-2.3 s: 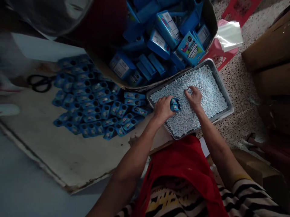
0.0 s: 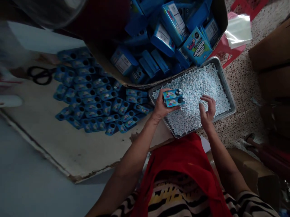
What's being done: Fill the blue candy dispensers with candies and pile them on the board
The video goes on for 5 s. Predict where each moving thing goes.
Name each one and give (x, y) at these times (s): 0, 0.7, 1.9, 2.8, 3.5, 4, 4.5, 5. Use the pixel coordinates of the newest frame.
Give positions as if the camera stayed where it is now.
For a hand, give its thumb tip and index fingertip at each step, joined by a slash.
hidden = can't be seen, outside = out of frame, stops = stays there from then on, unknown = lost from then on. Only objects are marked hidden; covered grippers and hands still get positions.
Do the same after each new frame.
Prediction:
blue candy dispenser: (173, 94) (172, 97) (173, 97) (179, 102) (175, 101) (158, 102) (158, 98) (151, 96)
blue candy dispenser: (174, 102) (174, 105) (174, 106) (181, 109) (176, 108) (162, 108) (162, 103) (157, 103)
left hand: (182, 109)/(172, 92) (180, 111)/(170, 95) (180, 117)/(172, 95) (181, 111)/(179, 98) (178, 109)/(175, 98) (165, 109)/(155, 98) (163, 103)/(155, 96) (156, 101)/(149, 91)
right hand: (199, 104)/(198, 98) (196, 90)/(194, 93) (206, 85)/(208, 85) (200, 87)/(195, 96) (194, 98)/(184, 105) (196, 102)/(197, 103) (182, 98)/(186, 87) (188, 101)/(187, 98)

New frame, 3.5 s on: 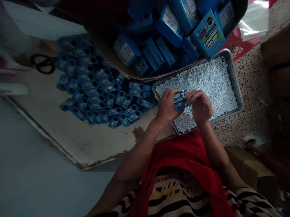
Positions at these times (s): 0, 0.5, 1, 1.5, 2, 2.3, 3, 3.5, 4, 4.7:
blue candy dispenser: (180, 96) (162, 97) (162, 93) (155, 90) (184, 101) (186, 101) (146, 126) (144, 127) stops
blue candy dispenser: (181, 105) (166, 104) (166, 98) (161, 99) (161, 99) (161, 99) (161, 99) (160, 98) (164, 100) (165, 106)
left hand: (182, 106)/(181, 93) (169, 105)/(159, 93) (167, 99)/(159, 90) (160, 96)/(154, 85) (187, 103)/(188, 94) (189, 103)/(190, 94) (150, 127)/(144, 124) (164, 103)/(158, 95) (168, 102)/(167, 94) (172, 106)/(169, 100)
right hand: (204, 95)/(191, 103) (203, 99)/(203, 100) (187, 94)/(193, 82) (194, 97)/(193, 95) (197, 102)/(192, 99) (190, 103)/(190, 96) (189, 92)/(192, 98) (174, 95)/(171, 95) (174, 96)/(168, 96) (195, 97)/(195, 95)

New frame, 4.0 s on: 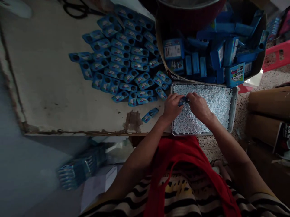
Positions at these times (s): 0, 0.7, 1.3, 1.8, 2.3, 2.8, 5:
blue candy dispenser: (150, 115) (150, 115) (147, 116) (32, 20) (79, 23) (87, 31) (87, 31)
blue candy dispenser: (183, 101) (181, 106) (105, 116) (15, 54) (78, 45) (80, 49) (80, 49)
left hand: (182, 104)/(185, 97) (183, 109)/(183, 102) (112, 116)/(100, 115) (27, 56)/(3, 54) (72, 43)/(62, 35) (177, 64)/(185, 45) (188, 114)/(187, 108)
right hand: (192, 102)/(186, 99) (205, 110)/(205, 108) (155, 116)/(146, 117) (30, 26)/(16, 11) (72, 20)/(72, 13) (203, 75)/(206, 72) (188, 118)/(198, 109)

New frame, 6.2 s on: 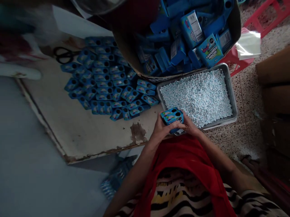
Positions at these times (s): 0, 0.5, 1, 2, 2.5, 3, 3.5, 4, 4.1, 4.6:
blue candy dispenser: (170, 113) (171, 106) (180, 101) (185, 97) (180, 103) (179, 100) (184, 101) (179, 96) (180, 97) (178, 105)
blue candy dispenser: (174, 119) (174, 111) (182, 106) (185, 103) (180, 109) (182, 106) (185, 107) (181, 103) (182, 104) (181, 110)
left hand: (178, 121)/(170, 114) (175, 116)/(168, 105) (182, 111)/(178, 103) (188, 107)/(186, 93) (181, 111)/(178, 99) (179, 110)/(178, 98) (181, 111)/(183, 98) (185, 108)/(178, 93) (184, 110)/(176, 94) (183, 113)/(177, 100)
right hand: (176, 125)/(174, 109) (203, 107)/(210, 103) (194, 96)/(194, 94) (195, 100)/(191, 96) (202, 82)/(206, 80) (197, 90)/(195, 92) (205, 91)/(195, 95) (207, 99)/(193, 101) (201, 103)/(197, 102) (189, 99)/(194, 95)

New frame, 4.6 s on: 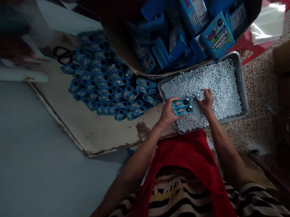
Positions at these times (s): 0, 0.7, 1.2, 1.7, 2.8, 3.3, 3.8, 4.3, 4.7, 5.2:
blue candy dispenser: (180, 104) (187, 103) (183, 100) (180, 105) (188, 101) (190, 101) (189, 94) (193, 94) (173, 97) (143, 121)
blue candy dispenser: (183, 111) (190, 110) (186, 108) (183, 113) (194, 108) (192, 110) stops
left hand: (186, 113)/(179, 99) (185, 111)/(186, 98) (183, 110)/(180, 97) (185, 116)/(178, 101) (198, 117)/(186, 98) (191, 106)/(191, 97) (191, 98)/(193, 89) (196, 97)/(198, 89) (176, 100)/(173, 91) (146, 121)/(139, 118)
right hand: (193, 96)/(199, 91) (211, 97)/(196, 99) (205, 93)/(204, 94) (195, 89)/(197, 91) (215, 90)/(208, 97) (205, 91)/(203, 102) (225, 83)/(218, 93) (224, 71)/(211, 86) (221, 84)/(218, 91) (218, 93)/(217, 100)

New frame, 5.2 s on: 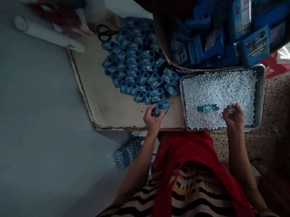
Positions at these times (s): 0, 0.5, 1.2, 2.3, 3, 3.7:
blue candy dispenser: (161, 109) (167, 100) stops
blue candy dispenser: (208, 108) (208, 108) (203, 104) (203, 105) (197, 104) (205, 107)
left hand: (162, 110)/(156, 105) (172, 104)/(169, 95) (204, 110)/(205, 102) (198, 106)/(202, 102) (193, 107)/(197, 102) (204, 108)/(208, 102)
right hand: (235, 100)/(233, 106) (237, 103)/(231, 108) (239, 99)/(236, 104) (225, 95)/(217, 92) (224, 90)/(217, 97) (235, 99)/(230, 102)

